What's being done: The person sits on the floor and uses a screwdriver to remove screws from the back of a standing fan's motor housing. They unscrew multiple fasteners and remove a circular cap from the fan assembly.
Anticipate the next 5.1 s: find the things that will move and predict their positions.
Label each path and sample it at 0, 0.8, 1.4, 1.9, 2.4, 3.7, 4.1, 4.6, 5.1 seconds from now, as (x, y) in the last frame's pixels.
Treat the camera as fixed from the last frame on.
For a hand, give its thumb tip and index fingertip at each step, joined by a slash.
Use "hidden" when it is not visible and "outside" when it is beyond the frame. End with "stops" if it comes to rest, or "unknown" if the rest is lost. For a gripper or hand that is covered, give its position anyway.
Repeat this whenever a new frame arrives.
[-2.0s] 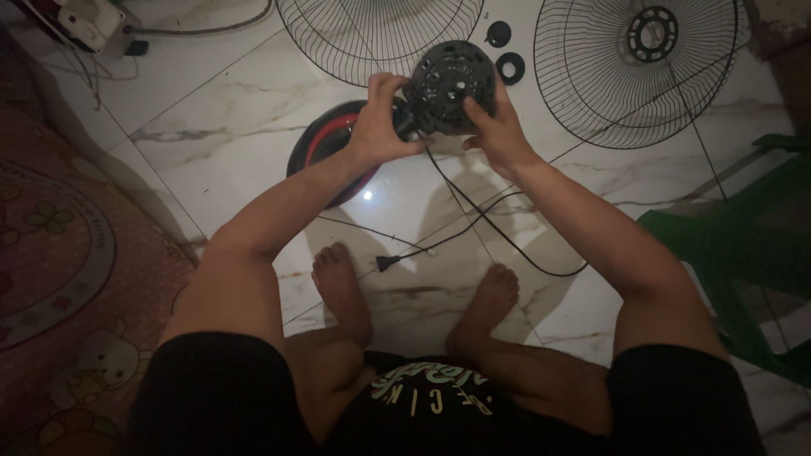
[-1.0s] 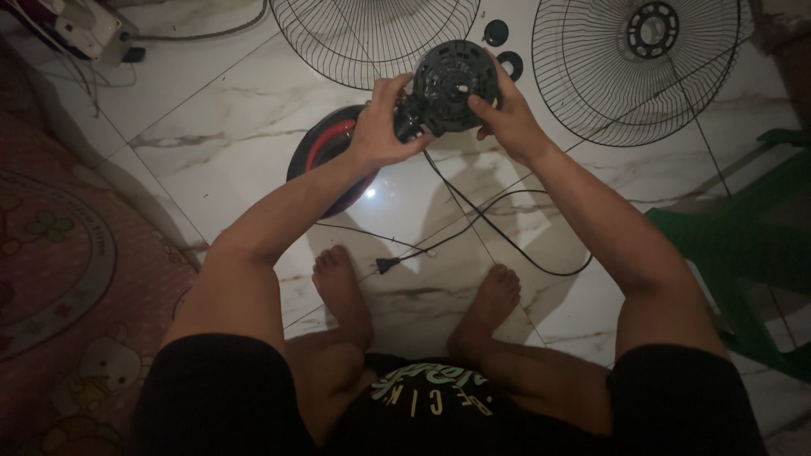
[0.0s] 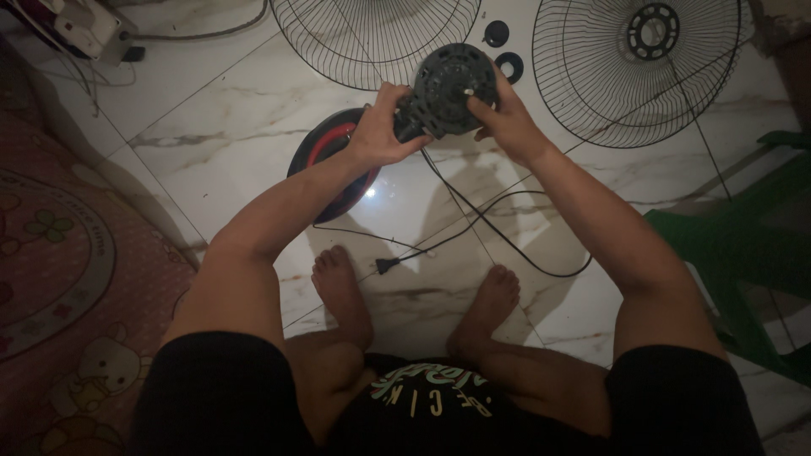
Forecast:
left hand: (425, 142)/(410, 92) (420, 145)/(425, 105) (416, 143)/(421, 110) (415, 143)/(418, 108) (414, 145)/(417, 112) (412, 144)/(416, 111) (411, 142)/(414, 109) stops
right hand: (468, 101)/(480, 54) (467, 110)/(484, 59) (463, 112)/(480, 53) (463, 109)/(481, 55) (461, 122)/(484, 60) (505, 122)/(505, 117) stops

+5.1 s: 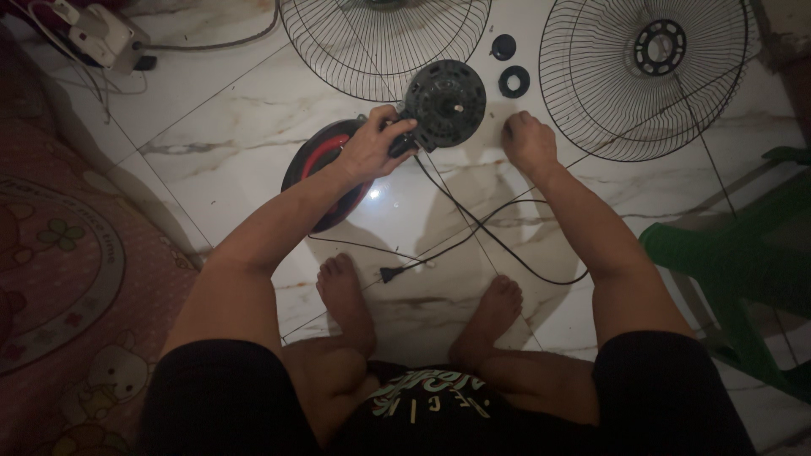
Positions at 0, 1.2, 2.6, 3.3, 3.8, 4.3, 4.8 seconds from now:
green-handled screwdriver: hidden hidden hidden (526, 162) (527, 155) (526, 119) (455, 109)
right hand: (506, 132)/(509, 129) (455, 132)/(444, 125) (435, 128)/(430, 118) (531, 182)/(541, 167) (528, 175)/(536, 162) (519, 128)/(520, 110) (461, 117)/(458, 104)

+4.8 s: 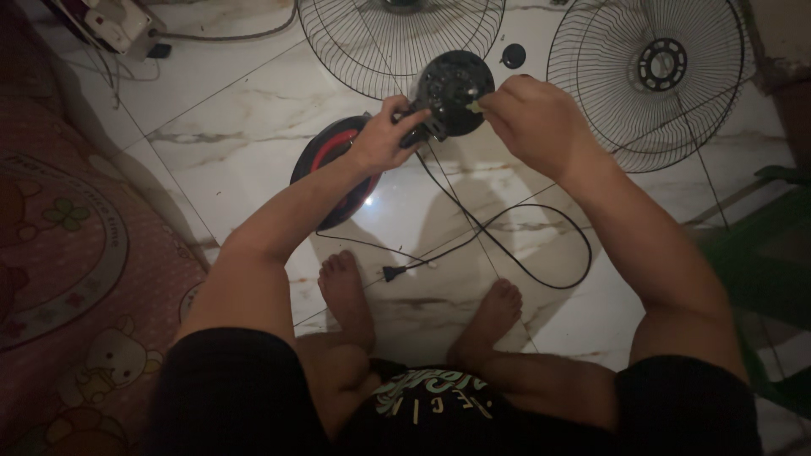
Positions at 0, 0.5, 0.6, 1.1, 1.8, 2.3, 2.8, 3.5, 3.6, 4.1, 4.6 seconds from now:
green-handled screwdriver: (479, 106) (470, 109) (469, 109) (470, 105) (469, 106) (467, 104) (463, 103) (454, 106) (454, 106) (448, 97) (450, 105)
right hand: (485, 115)/(483, 102) (480, 113)/(478, 100) (478, 115)/(477, 101) (479, 112)/(477, 98) (475, 112)/(477, 101) (473, 108)/(474, 98) (465, 112)/(483, 103) (455, 112)/(470, 100) (451, 113)/(475, 105) (442, 98)/(470, 88) (448, 106)/(476, 98)

